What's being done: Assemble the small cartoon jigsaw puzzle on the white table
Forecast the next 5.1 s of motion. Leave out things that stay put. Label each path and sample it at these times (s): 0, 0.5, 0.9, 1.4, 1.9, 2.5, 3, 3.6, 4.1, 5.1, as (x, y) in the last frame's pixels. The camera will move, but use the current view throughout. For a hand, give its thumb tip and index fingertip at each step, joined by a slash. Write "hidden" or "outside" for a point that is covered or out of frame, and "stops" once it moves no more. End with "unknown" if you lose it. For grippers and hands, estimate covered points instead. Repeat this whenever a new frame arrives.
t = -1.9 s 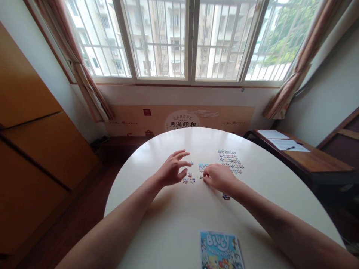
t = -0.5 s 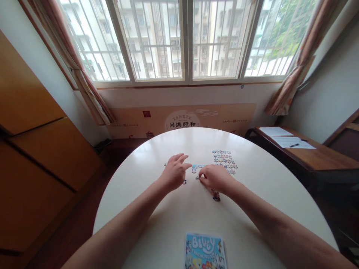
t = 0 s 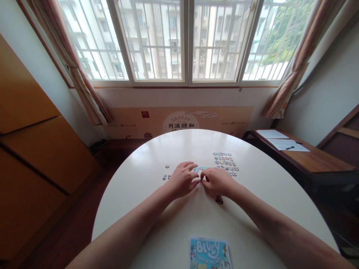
left hand: (197, 181)/(199, 179) (197, 181)/(199, 181) (193, 178)/(195, 177) (193, 175)/(195, 176) (193, 176)/(194, 178) (194, 177)/(195, 179) (180, 158)/(181, 160) (164, 160)/(166, 163) (170, 163)/(172, 165) (172, 160)/(168, 167)
right hand: (204, 181)/(202, 181) (206, 178)/(203, 179) (201, 177)/(199, 178) (201, 176)/(197, 177) (200, 177)/(197, 180) (200, 177)/(198, 180) (215, 162)/(208, 162) (214, 166)/(207, 166) (216, 166)/(208, 164) (229, 167)/(218, 170)

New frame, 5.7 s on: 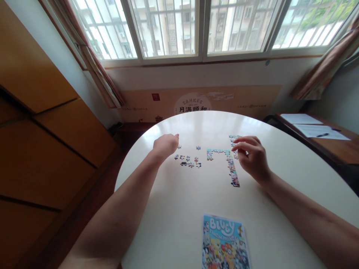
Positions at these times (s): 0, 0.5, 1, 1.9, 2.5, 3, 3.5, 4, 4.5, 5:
small jigsaw piece: (179, 147) (179, 147) (177, 146) (216, 150) (214, 148) (215, 155) (215, 159) (210, 163) stops
left hand: (177, 134)/(173, 145) (178, 147)/(180, 146) (174, 150)/(177, 147) (215, 150)/(210, 148) (213, 153)/(214, 150) (209, 149)/(211, 151) (197, 152)/(206, 153) (197, 155)/(207, 157) (202, 158)/(210, 160) (202, 159)/(210, 160)
right hand: (241, 149)/(233, 153) (239, 148)/(231, 153) (238, 148)/(230, 153) (218, 154)/(218, 154) (218, 155)/(215, 154) (219, 156)/(215, 158) (219, 160)/(215, 162) (214, 163)/(212, 165) (212, 162)/(210, 164) (214, 161)/(209, 162)

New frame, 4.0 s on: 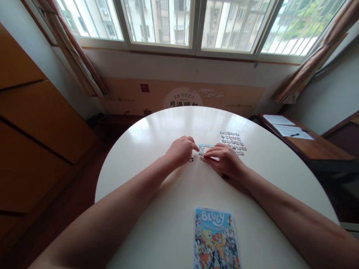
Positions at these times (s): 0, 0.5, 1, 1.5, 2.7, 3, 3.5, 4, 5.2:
left hand: (188, 150)/(199, 152) (194, 153)/(201, 156) (194, 154)/(201, 156) (193, 153)/(201, 156) (170, 130)/(176, 129) (164, 141)/(167, 142) (180, 145)/(183, 148) (184, 154)/(188, 157) (188, 152)/(192, 154)
right hand: (205, 158)/(203, 160) (204, 157)/(201, 159) (205, 156)/(201, 157) (208, 156)/(201, 158) (217, 151)/(208, 154) stops

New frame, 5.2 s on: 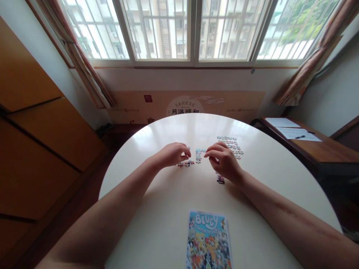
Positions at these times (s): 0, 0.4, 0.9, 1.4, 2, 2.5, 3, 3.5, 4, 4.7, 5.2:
small jigsaw piece: (187, 158) (191, 160) (193, 158) (199, 160) (199, 160) (199, 163) stops
left hand: (186, 157)/(190, 159) (188, 161)/(192, 163) (189, 159)/(192, 160) (196, 163)/(199, 161) (197, 162)/(199, 159) (186, 158)/(198, 163) (187, 161)/(199, 166) (187, 160)/(199, 165) (187, 160)/(199, 166) (189, 160)/(200, 165) (178, 147)/(187, 152)
right hand: (211, 155)/(205, 159) (211, 156)/(204, 160) (208, 157)/(201, 159) (202, 161)/(199, 163) (204, 160)/(202, 164) (203, 164)/(202, 166) (202, 165)/(201, 167) (203, 165)/(201, 168) (203, 164)/(201, 168) (204, 164)/(202, 167) (211, 153)/(209, 157)

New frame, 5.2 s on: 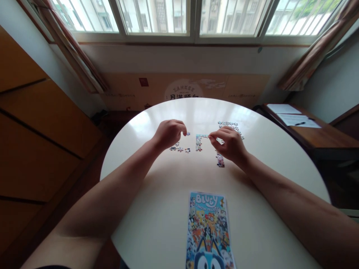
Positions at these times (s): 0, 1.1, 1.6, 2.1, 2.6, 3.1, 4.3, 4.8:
small jigsaw piece: hidden (177, 144) (177, 144) (177, 144) (177, 144) (176, 143) (185, 139) (198, 140)
left hand: (177, 131)/(185, 137) (176, 134)/(179, 139) (168, 135)/(171, 139) (164, 135)/(170, 138) (171, 139)/(176, 140) (175, 142)/(176, 141) (185, 140)/(185, 138) (196, 142)/(196, 140)
right hand: (211, 138)/(209, 141) (217, 141)/(227, 148) (214, 140)/(225, 149) (213, 140)/(224, 149) (212, 140)/(224, 149) (212, 140)/(223, 150) (208, 140)/(219, 150) (203, 143)/(201, 141)

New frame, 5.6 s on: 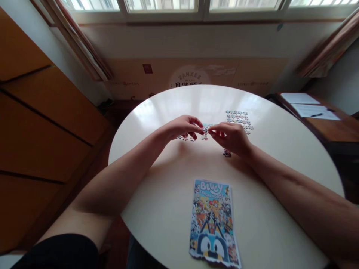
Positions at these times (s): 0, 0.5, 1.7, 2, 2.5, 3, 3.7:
small jigsaw piece: (206, 129) (206, 132) (205, 138) (204, 141) stops
left hand: (204, 135)/(202, 131) (204, 136)/(203, 132) (193, 133)/(199, 135) (194, 137)/(201, 140) (194, 129)/(197, 126) (190, 128)/(191, 127) (181, 135)/(183, 134)
right hand: (211, 133)/(208, 133) (211, 134)/(208, 134) (212, 138)/(210, 140) (210, 142)/(208, 145) (211, 135)/(208, 137) (211, 132)/(206, 130) (213, 133)/(207, 132)

